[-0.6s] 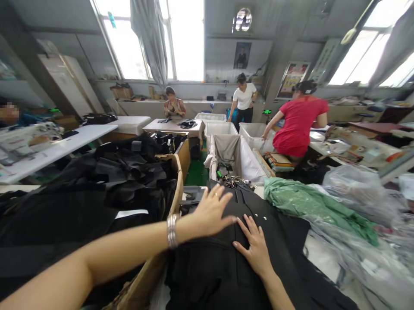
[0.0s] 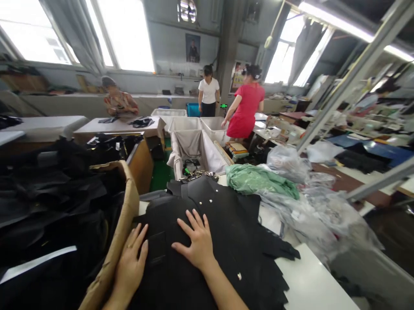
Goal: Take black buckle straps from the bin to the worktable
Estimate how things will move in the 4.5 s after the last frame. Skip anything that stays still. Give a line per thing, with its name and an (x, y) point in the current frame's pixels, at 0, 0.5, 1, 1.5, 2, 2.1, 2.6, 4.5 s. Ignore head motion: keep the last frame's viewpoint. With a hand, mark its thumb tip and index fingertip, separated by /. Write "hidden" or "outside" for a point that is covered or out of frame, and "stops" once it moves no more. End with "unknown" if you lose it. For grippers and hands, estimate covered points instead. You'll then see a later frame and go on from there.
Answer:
right hand: (172, 244)/(176, 219) (206, 246)/(216, 223) (203, 252)/(215, 227) (201, 249)/(212, 226) (199, 252)/(210, 228) (199, 253)/(210, 229) (218, 239)/(221, 222) unknown

